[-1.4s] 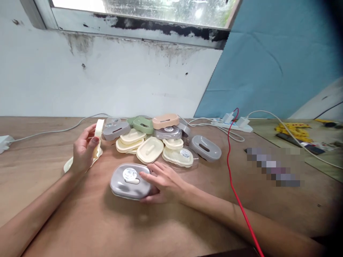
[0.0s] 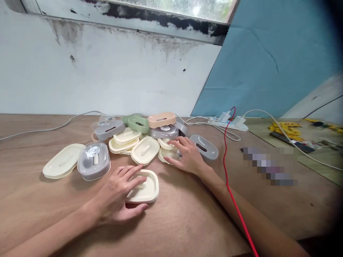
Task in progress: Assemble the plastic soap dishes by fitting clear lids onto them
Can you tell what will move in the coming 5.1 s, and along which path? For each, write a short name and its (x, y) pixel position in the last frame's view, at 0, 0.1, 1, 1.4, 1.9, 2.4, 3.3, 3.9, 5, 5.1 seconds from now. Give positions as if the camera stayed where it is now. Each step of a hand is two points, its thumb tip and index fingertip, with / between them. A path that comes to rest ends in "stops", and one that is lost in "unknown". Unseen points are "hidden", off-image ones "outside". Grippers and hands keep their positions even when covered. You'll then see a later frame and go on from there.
cream soap dish base: (141, 186) (142, 185) (147, 185) (130, 186) (149, 196) (149, 198) (148, 199) (146, 194) hidden hidden
gray slotted soap tray: (205, 147) (205, 147) (169, 168) (144, 183) (150, 178) (148, 180) (146, 181) (144, 178) (146, 183) (145, 183)
clear lid with round sticker: (179, 156) (179, 156) (179, 156) (179, 156) (179, 156) (179, 156) (179, 156) (178, 153) (149, 178) (147, 179)
left hand: (141, 203)/(148, 181) (137, 202)/(149, 179) (140, 199)/(146, 168) (144, 204)/(140, 159) (142, 200)/(147, 172) (141, 199)/(147, 173) (139, 197)/(144, 174) (141, 195)/(142, 171) (145, 200)/(145, 165) (145, 200)/(145, 165)

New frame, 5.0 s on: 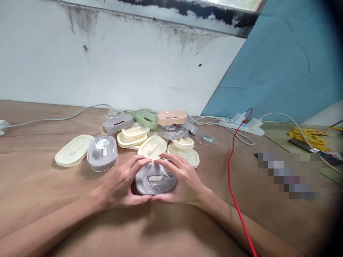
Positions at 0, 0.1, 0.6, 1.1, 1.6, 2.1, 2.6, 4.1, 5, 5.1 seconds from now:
clear lid with round sticker: (159, 175) (156, 176) (156, 177) (157, 176) (156, 176) (155, 176) (153, 177) stops
left hand: (152, 196)/(154, 162) (152, 197)/(154, 162) (151, 201)/(150, 160) (151, 200)/(150, 159) (149, 197)/(151, 162) (149, 201)/(150, 162) (149, 203)/(151, 164) (147, 203)/(151, 163) (145, 199)/(151, 161) (146, 200)/(151, 162)
right hand: (152, 201)/(153, 161) (154, 207)/(150, 161) (157, 200)/(152, 169) (156, 199)/(150, 168) (157, 200)/(150, 167) (155, 203)/(147, 167) (155, 201)/(145, 169) (156, 206)/(150, 164) (160, 204)/(154, 161) (160, 203)/(154, 162)

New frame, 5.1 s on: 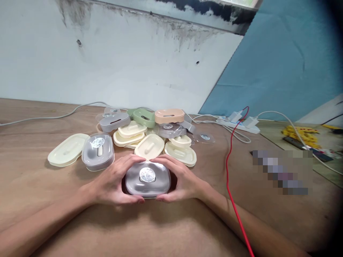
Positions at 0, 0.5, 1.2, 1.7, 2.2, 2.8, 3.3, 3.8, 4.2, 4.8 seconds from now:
gray slotted soap tray: (147, 180) (147, 180) (145, 184) (142, 184) (131, 182) (120, 164) (90, 150) (94, 152) stops
clear lid with round sticker: (147, 176) (147, 177) (145, 182) (142, 181) (131, 179) (120, 162) (90, 147) (94, 147) stops
left hand: (142, 199)/(148, 160) (139, 194)/(148, 161) (137, 201)/(149, 172) (134, 191)/(146, 172) (131, 197)/(139, 175) (122, 173)/(126, 165) (110, 156)/(115, 150) (135, 172)/(144, 160) stops
right hand: (157, 202)/(150, 161) (155, 199)/(150, 162) (156, 212)/(151, 165) (155, 214)/(148, 172) (148, 195)/(147, 182) (154, 181)/(150, 175) (161, 164)/(159, 158) (181, 145)/(181, 139) (201, 135)/(198, 133) (178, 145)/(175, 137)

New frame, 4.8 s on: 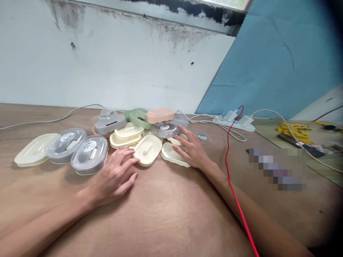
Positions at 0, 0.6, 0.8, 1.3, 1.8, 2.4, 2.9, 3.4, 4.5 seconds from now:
cream soap dish base: (175, 141) (175, 141) (176, 138) (173, 141) (174, 141) (170, 129) (142, 173) (142, 186) (147, 184)
gray slotted soap tray: (168, 130) (173, 125) (176, 123) (172, 131) (177, 133) (186, 129) (150, 156) (153, 159) (152, 168)
left hand: (133, 172)/(141, 161) (137, 178)/(142, 161) (137, 178)/(143, 162) (136, 178)/(142, 162) (136, 178)/(142, 162) (135, 174)/(138, 152) (139, 180)/(135, 148) (139, 196)/(131, 163) (137, 185)/(136, 150)
right hand: (175, 146)/(172, 138) (174, 145)/(172, 132) (175, 144)/(175, 129) (171, 147)/(170, 138) (176, 146)/(177, 143) (179, 149)/(180, 147) (155, 188)/(154, 169) (159, 173)/(156, 154) (158, 183)/(156, 155)

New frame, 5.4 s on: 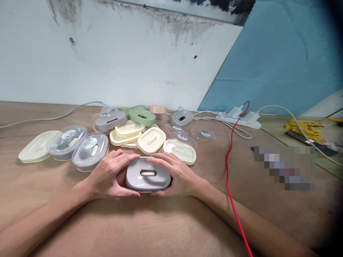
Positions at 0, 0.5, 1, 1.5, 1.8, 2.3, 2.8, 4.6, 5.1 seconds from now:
cream soap dish base: (148, 191) (149, 189) (148, 188) (147, 183) hidden hidden hidden hidden hidden
gray slotted soap tray: (148, 173) (148, 173) (148, 173) (146, 168) (146, 170) (148, 170) (142, 175) (101, 160) (101, 160)
clear lid with round sticker: (176, 130) (176, 130) (179, 135) (165, 155) (150, 170) (150, 167) (143, 172) (100, 156) (100, 156)
left hand: (138, 194)/(141, 157) (136, 187)/(141, 158) (137, 187)/(142, 158) (138, 183)/(138, 151) (139, 184)/(136, 146) (139, 184)/(139, 152) (128, 181)/(146, 171) unknown
right hand: (152, 194)/(146, 160) (169, 150)/(169, 137) (176, 139)/(182, 135) (165, 172)/(173, 154) (155, 189)/(155, 156) (154, 189)/(150, 155) (157, 198)/(146, 159) (157, 169)/(150, 160) (159, 165)/(152, 156)

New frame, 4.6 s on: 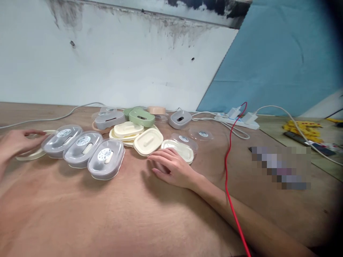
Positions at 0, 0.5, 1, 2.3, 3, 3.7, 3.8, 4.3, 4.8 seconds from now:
cream soap dish base: hidden (34, 143) (102, 135) (146, 167) (146, 167) (140, 167) (140, 171) (144, 177) (146, 178)
green slotted soap tray: (141, 117) (141, 117) (141, 117) (141, 117) (147, 116) (145, 154) (143, 157) (148, 163) (146, 164)
right hand: (154, 169)/(147, 159) (156, 164)/(150, 155) (158, 158)/(151, 148) (182, 136)/(180, 131) (150, 125)/(150, 120) (159, 168)/(155, 162) (158, 172)/(154, 166) (159, 177)/(156, 161) (155, 179)/(150, 161)

